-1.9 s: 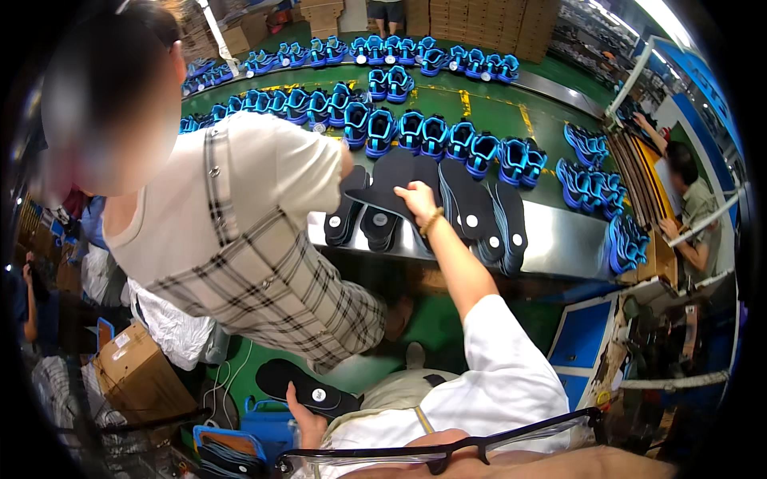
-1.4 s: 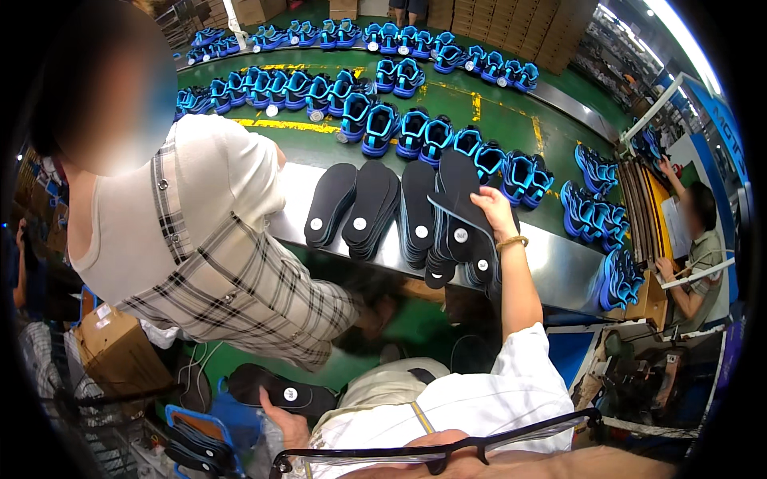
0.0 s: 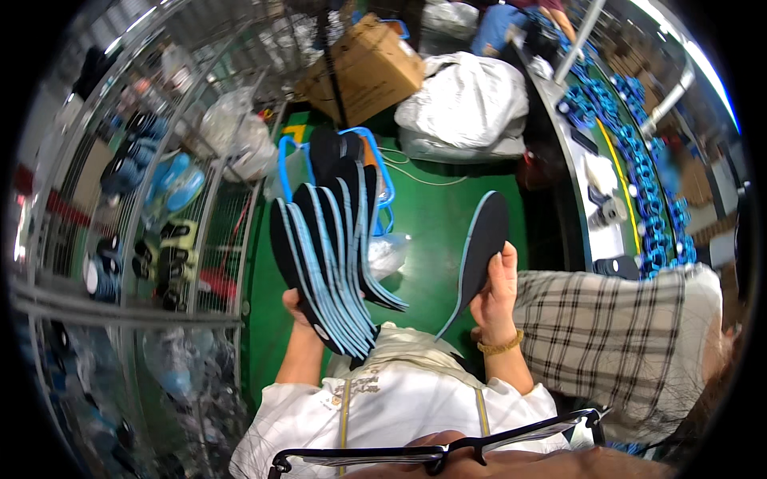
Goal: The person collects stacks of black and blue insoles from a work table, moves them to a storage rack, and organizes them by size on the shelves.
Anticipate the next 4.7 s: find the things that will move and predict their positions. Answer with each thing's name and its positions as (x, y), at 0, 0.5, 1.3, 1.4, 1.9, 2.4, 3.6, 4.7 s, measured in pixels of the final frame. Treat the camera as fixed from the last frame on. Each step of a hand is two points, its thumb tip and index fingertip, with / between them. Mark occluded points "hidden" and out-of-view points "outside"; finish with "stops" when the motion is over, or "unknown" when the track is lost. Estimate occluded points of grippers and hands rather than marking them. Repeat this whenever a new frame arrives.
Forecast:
stack of black and blue insoles: (326, 257) (308, 286) (532, 271) (535, 270) (524, 270) (558, 310) (487, 304) (490, 304)
black insole with white sticker: (482, 254) (422, 279) (576, 436) (591, 422) hidden hidden hidden hidden
left hand: (286, 296)/(325, 251) (266, 325)/(294, 292) (528, 252)/(536, 248) (532, 252)/(538, 246) (525, 248)/(528, 242) (560, 321)/(562, 313) (432, 310)/(472, 304) (417, 300)/(469, 282)
right hand: (497, 258)/(496, 242) (440, 286)/(441, 260) (577, 445)/(581, 442) (592, 431)/(595, 428) (602, 406)/(603, 402) (565, 470)/(568, 467) (466, 344)/(487, 329) (460, 364)/(481, 357)

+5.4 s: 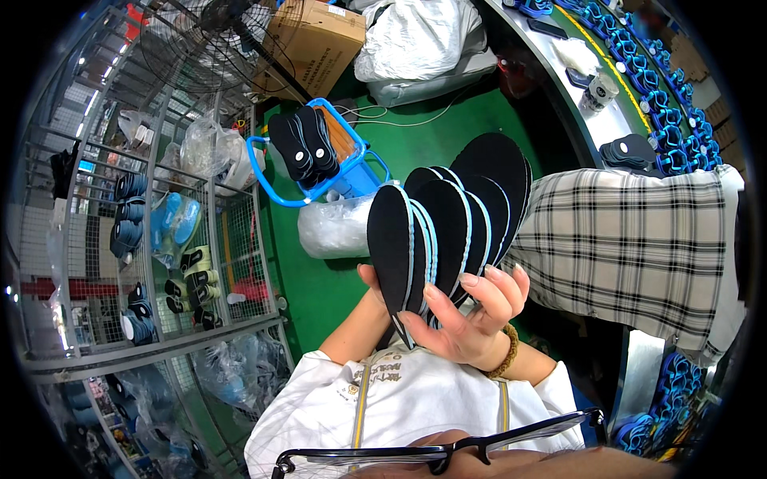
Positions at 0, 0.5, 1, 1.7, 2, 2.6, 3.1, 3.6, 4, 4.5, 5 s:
stack of black and blue insoles: (443, 234) (402, 235) (425, 240) (403, 227) (378, 233) (395, 223) (407, 210) (424, 217) (474, 203) (527, 163) (398, 172)
black insole with white sticker: hidden (384, 260) (387, 326) (394, 322) (479, 294) (433, 349) (437, 328) (525, 273) (648, 182) (660, 189) hidden
black insole with white sticker: hidden hidden hidden hidden hidden hidden hidden hidden hidden (539, 186) (457, 241)
left hand: (342, 255)/(411, 217) (350, 287)/(408, 243) (365, 247)/(416, 230) (350, 266)/(396, 240) (355, 280)/(377, 241) (361, 289)/(384, 239) (376, 275)/(393, 226) (401, 210)/(419, 202) (451, 188)/(465, 189) (510, 181)/(517, 172) (400, 243)/(415, 208)
right hand: (406, 317)/(429, 299) (423, 288)/(435, 261) (423, 334)/(428, 332) (421, 334)/(436, 325) (472, 314)/(476, 274) (463, 304)/(483, 269) (477, 282)/(488, 252) (546, 277)/(551, 272) (649, 188)/(652, 192) (646, 148)/(652, 147) (487, 264)/(487, 243)

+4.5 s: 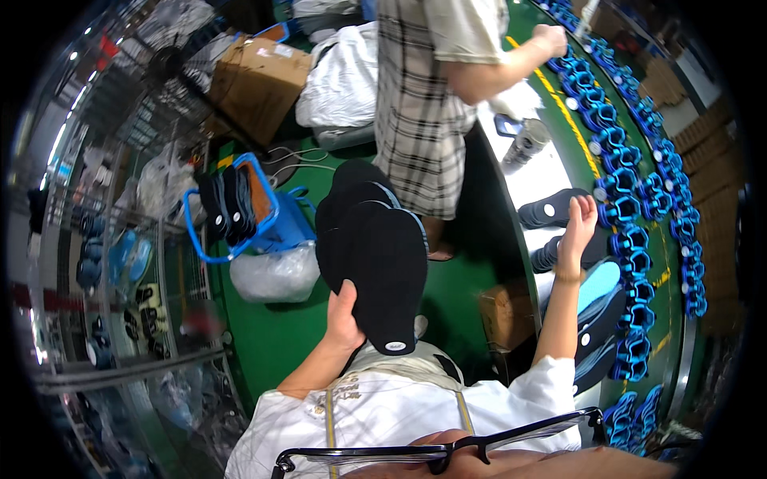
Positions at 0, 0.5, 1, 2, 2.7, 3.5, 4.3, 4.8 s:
stack of black and blue insoles: (374, 254) (243, 273) (176, 441) outside outside outside outside outside
black insole with white sticker: (386, 278) (273, 339) (183, 436) hidden hidden hidden hidden hidden
left hand: (341, 280)/(370, 260) (243, 332)/(263, 299) (193, 446)/(188, 433) outside outside outside outside outside/(158, 475)
right hand: (570, 204)/(580, 201) (304, 358)/(288, 346) (198, 435)/(172, 423) unknown

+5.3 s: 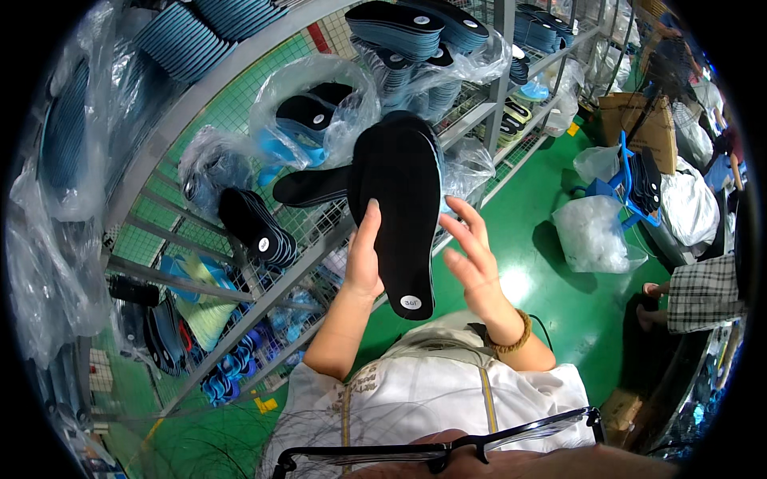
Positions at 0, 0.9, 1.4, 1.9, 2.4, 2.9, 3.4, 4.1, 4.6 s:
stack of black and blue insoles: (398, 204) (366, 182) (351, 225) (356, 237) (360, 238) (357, 247) (330, 259) (309, 284) (390, 184)
black insole with blue edge: (405, 222) (403, 224) (419, 206) (420, 209) (445, 214) (440, 210) (431, 191) (394, 194) (452, 129)
left hand: (369, 209)/(403, 196) (346, 211)/(380, 199) (314, 231)/(344, 212) (315, 240)/(345, 223) (320, 244)/(347, 226) (317, 252)/(345, 231) (288, 273)/(312, 243) (278, 300)/(309, 277) (379, 182)/(398, 156)
right hand: (446, 260)/(439, 223) (424, 249)/(434, 230) (438, 238)/(446, 222) (439, 250)/(450, 232) (458, 254)/(473, 243) (458, 248)/(470, 234) (449, 206)/(449, 190) (420, 197)/(421, 182) (468, 144)/(465, 131)

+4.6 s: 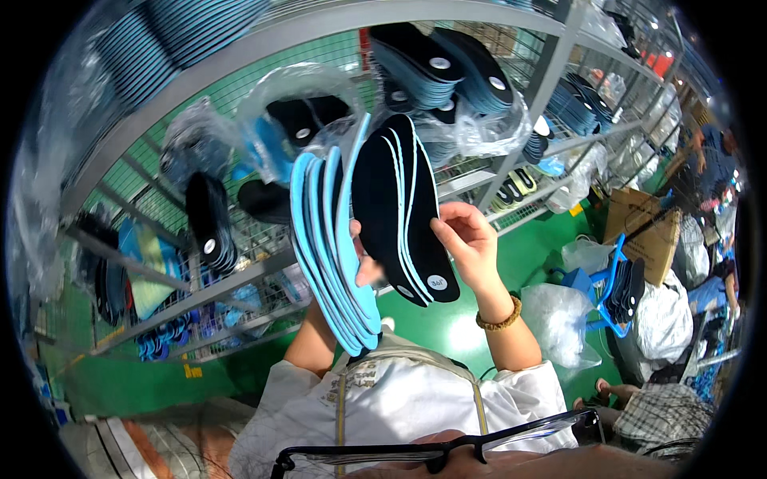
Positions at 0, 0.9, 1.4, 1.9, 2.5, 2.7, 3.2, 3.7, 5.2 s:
stack of black and blue insoles: (333, 245) (413, 175) (423, 229) (364, 254) (323, 274) (330, 280) (371, 208) (466, 164) (189, 352)
black insole with blue edge: (419, 210) (454, 146) (450, 169) (556, 43) outside outside outside hidden hidden
left hand: (324, 237)/(350, 220) (404, 177)/(440, 164) (404, 237)/(427, 212) (338, 269)/(366, 237) (290, 296)/(306, 265) (288, 303)/(299, 263) (325, 256)/(353, 204) (412, 184)/(443, 169) unknown
right hand: (436, 226)/(440, 211) (476, 183)/(481, 167) (476, 218)/(474, 182) (548, 103)/(546, 54) outside outside (453, 217)/(443, 150) (483, 232)/(496, 209) (199, 337)/(185, 324)

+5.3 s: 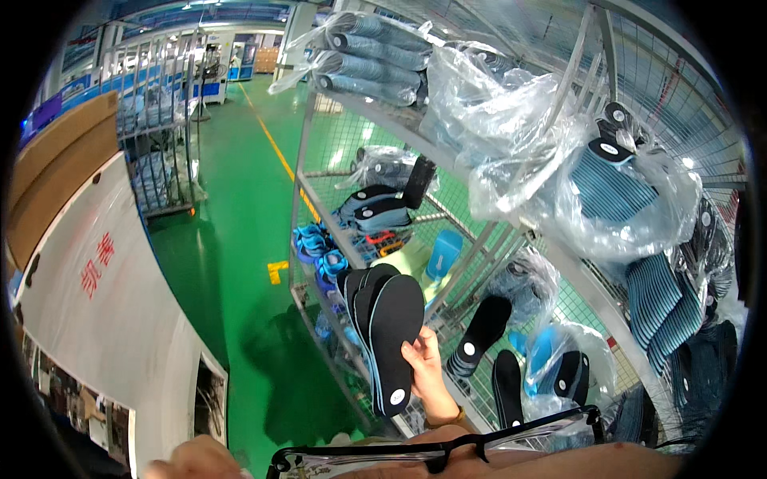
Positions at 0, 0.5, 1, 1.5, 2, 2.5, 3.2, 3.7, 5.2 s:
stack of black and blue insoles: (383, 329) (372, 270) (310, 227) (349, 224) (375, 218) (431, 279) (525, 450) outside (502, 422)
black insole with white sticker: (395, 341) (375, 280) (320, 237) (556, 114) (460, 90) hidden hidden hidden hidden
right hand: (403, 349)/(411, 330) (385, 296)/(397, 279) (330, 257)/(341, 245) (561, 96)/(565, 96) (394, 219)/(433, 181) (399, 320)/(464, 287) outside outside (484, 459)/(502, 450)

